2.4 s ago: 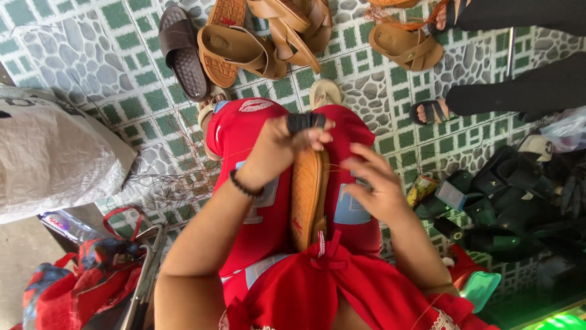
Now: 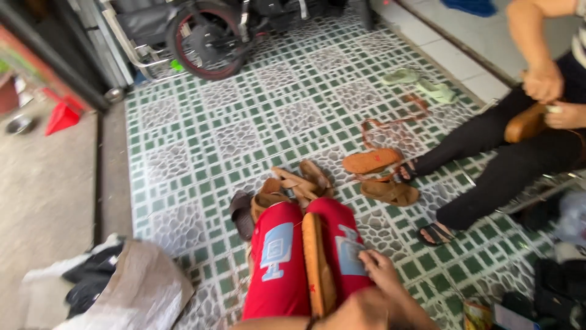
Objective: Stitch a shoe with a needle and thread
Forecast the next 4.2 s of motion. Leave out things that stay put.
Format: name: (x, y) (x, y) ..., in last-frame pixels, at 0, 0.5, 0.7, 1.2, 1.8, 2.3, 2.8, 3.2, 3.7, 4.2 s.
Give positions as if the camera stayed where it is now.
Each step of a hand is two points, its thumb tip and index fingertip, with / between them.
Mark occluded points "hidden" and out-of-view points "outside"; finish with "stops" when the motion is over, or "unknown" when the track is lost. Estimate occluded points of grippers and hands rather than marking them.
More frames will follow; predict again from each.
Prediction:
tan sandal: (317, 261) (319, 271) (318, 264) (309, 223) (301, 209) (296, 206) (304, 233) (304, 233) (311, 229) (309, 244)
stitching awl needle: hidden hidden hidden hidden hidden hidden hidden (334, 242) (312, 229) (313, 239)
thin orange thread: hidden hidden hidden hidden hidden (330, 240) (327, 253) (303, 242) (269, 228) hidden
right hand: (368, 256)/(366, 261) (371, 254)/(369, 258) (376, 261)/(375, 261) (371, 260)/(371, 258) (366, 265)/(367, 264) (377, 269)/(377, 269) (421, 242)/(423, 239) (334, 243)/(330, 236) (307, 229)/(306, 211) (305, 241)/(304, 224)

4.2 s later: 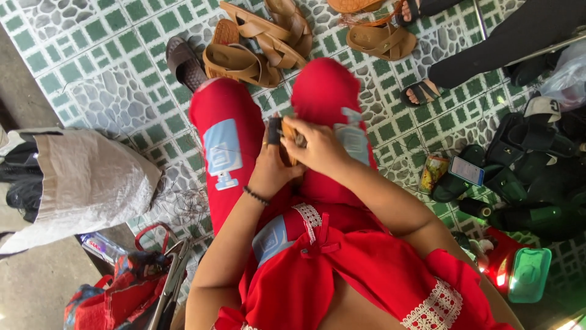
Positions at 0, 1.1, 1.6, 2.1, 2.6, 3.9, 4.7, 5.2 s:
tan sandal: (290, 142) (286, 129) stops
stitching awl needle: (297, 138) (299, 128) (304, 127) (301, 130) (302, 129) (325, 125) (327, 132) (328, 137)
thin orange thread: hidden hidden hidden hidden hidden (292, 108) (314, 134) (263, 58)
left hand: (317, 165)/(275, 118) (291, 140)/(281, 101) (295, 138)/(283, 100) (299, 140)/(284, 104) (288, 157)/(283, 153) (308, 142)/(297, 149) (274, 130)/(275, 121) (270, 30)/(275, 33)
right hand: (286, 142)/(283, 119) (316, 131)/(299, 126) (318, 129)/(305, 125) (305, 129)/(305, 124) (304, 133)/(298, 124) (316, 127)/(311, 128) (507, 129)/(511, 119) (317, 144)/(313, 150)

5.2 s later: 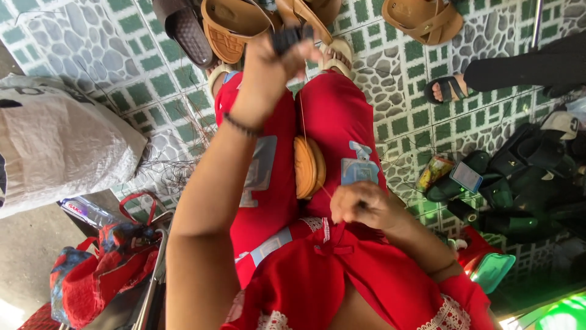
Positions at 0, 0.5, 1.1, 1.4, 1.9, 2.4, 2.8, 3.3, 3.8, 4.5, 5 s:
stitching awl needle: (361, 205) (343, 188) (323, 168) (328, 167) (321, 169) (323, 169) (384, 158) (354, 174) (358, 181) (362, 190) hidden
thin orange thread: (303, 119) (334, 175) hidden hidden hidden hidden (351, 161) (325, 173) (278, 151) (316, 163) (333, 171)
left hand: (311, 50)/(315, 51) (179, 90)/(180, 100) (314, 187)/(305, 138) (321, 184)/(308, 138) (293, 194)/(275, 201) (314, 179)/(301, 176) (315, 170)/(309, 166) (336, 220)/(315, 210) (327, 205)/(316, 189) (311, 111)/(317, 110) (239, 40)/(243, 43)
right hand: (346, 213)/(340, 216) (378, 169)/(363, 164) (349, 173)/(328, 166) (345, 173)/(331, 166) (330, 177)/(325, 165) (330, 177)/(326, 167) (415, 158)/(388, 151) (340, 171)/(344, 165) (353, 193)/(351, 180) (344, 196)/(341, 188) (402, 140)/(385, 152)

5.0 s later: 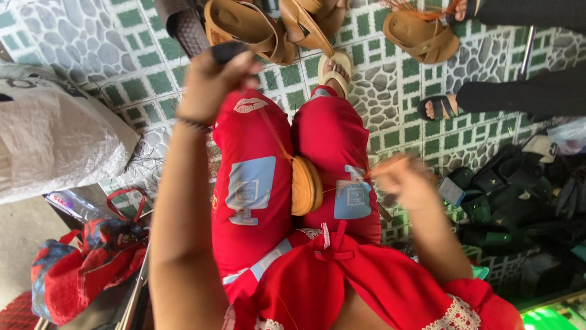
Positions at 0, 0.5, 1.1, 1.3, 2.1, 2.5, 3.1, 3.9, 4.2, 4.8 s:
tan sandal: (306, 185) (314, 201) (323, 220) (317, 193) (297, 182) (295, 177) (300, 168) (306, 170) (312, 172) (301, 165)
stitching awl needle: hidden hidden (348, 199) (362, 200) (319, 203) (311, 199) (314, 192) (321, 204) (332, 198) (349, 208)
thin orange thread: (331, 188) (330, 201) (329, 214) (320, 213) (277, 210) hidden hidden hidden hidden (323, 205)
left hand: (247, 54)/(252, 56) (319, 199)/(298, 145) (314, 225)/(324, 217) (309, 206)/(318, 200) (266, 203)/(260, 179) (305, 217)/(295, 151) (313, 211)/(300, 147) (308, 203)/(296, 194) (312, 205)/(302, 193) (288, 176)/(279, 166)
right hand: (399, 161)/(381, 171) (390, 180)/(396, 172) (348, 205)/(344, 199) (358, 205)/(353, 202) (335, 211)/(324, 200) (327, 206)/(313, 198) (323, 199)/(318, 191) (325, 211)/(318, 197) (344, 203)/(333, 200) (334, 209)/(332, 192)

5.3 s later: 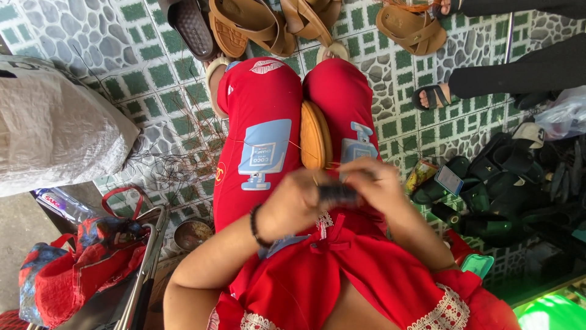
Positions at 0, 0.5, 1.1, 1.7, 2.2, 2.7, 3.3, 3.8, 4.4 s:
tan sandal: (315, 136) (315, 136) (315, 136) (315, 136) (320, 133) (316, 136) (319, 131) (331, 130) (318, 133)
stitching awl needle: (359, 174) (357, 168) (356, 159) (332, 152) (334, 148) (331, 156) (337, 152) (348, 151) (362, 157)
thin orange thread: (333, 166) (351, 166) (312, 71) (304, 148) hidden hidden (266, 140) (300, 147) (338, 154)
left hand: (341, 204)/(334, 190) (317, 167)/(331, 164) (309, 3)/(313, 11) (314, 154)/(290, 92) (334, 169)/(321, 106) (326, 171)/(307, 134) (329, 188)/(326, 183) (330, 157)/(319, 153) (318, 136)/(314, 132)
right hand: (354, 176)/(350, 170) (431, 157)/(434, 147) (338, 159)/(333, 163) (349, 158)/(336, 145) (350, 154)/(336, 147) (334, 158)/(332, 147) (342, 157)/(333, 145) (366, 157)/(354, 150) (350, 154)/(348, 151)

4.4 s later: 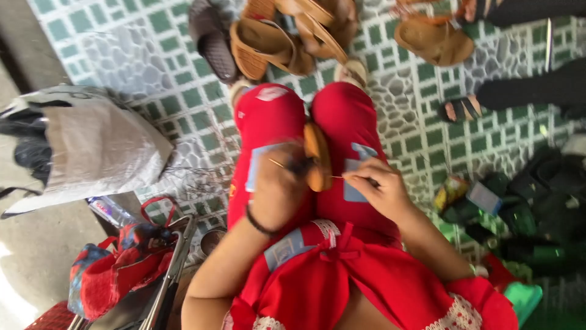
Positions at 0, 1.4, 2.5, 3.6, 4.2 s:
stitching awl needle: (362, 180) (358, 179) (335, 166) (337, 174) (366, 175)
thin orange thread: (336, 177) (311, 109) hidden (250, 176) (342, 171)
left hand: (315, 160)/(310, 157) (314, 43)/(313, 45) (335, 187)/(321, 135) (333, 177)/(323, 169) (312, 144)/(301, 150)
right hand: (350, 177)/(348, 173) (342, 180)/(337, 188) (353, 172)/(340, 167) (341, 174)/(337, 167) (382, 184)/(368, 170)

